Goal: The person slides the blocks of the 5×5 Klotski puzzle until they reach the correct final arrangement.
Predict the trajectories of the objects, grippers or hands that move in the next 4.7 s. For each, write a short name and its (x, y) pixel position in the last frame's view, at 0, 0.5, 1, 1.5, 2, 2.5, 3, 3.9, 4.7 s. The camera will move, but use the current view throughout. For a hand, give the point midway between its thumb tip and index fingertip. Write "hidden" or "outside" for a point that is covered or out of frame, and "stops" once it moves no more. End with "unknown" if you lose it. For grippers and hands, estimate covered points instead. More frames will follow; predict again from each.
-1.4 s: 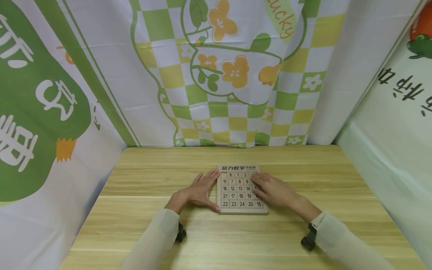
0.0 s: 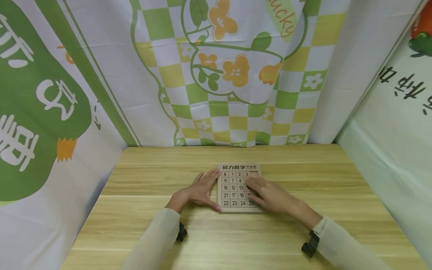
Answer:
wooden tile number 15: (260, 204) (260, 204) (259, 203) (259, 203) (258, 195) stops
wooden tile number 22: (226, 203) (226, 203) (226, 203) (226, 203) (226, 203) (226, 203) (226, 203) (227, 204) (235, 203)
right hand: (250, 187) (256, 198) (260, 209) (261, 213) (258, 201) (257, 200) (250, 206) (231, 214) (244, 213)

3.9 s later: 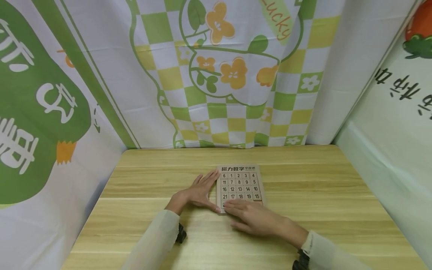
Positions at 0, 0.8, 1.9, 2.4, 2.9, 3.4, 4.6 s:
right hand: (230, 215) (243, 214) (235, 192) (229, 186) (227, 186) (227, 197) (249, 188)

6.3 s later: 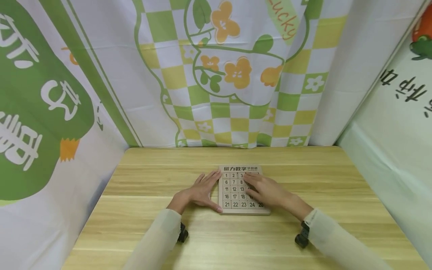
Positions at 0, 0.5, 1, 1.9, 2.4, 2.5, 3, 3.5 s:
right hand: (247, 182) (256, 181) (250, 181) (262, 190) (263, 204) (263, 207) (265, 216) (263, 209)

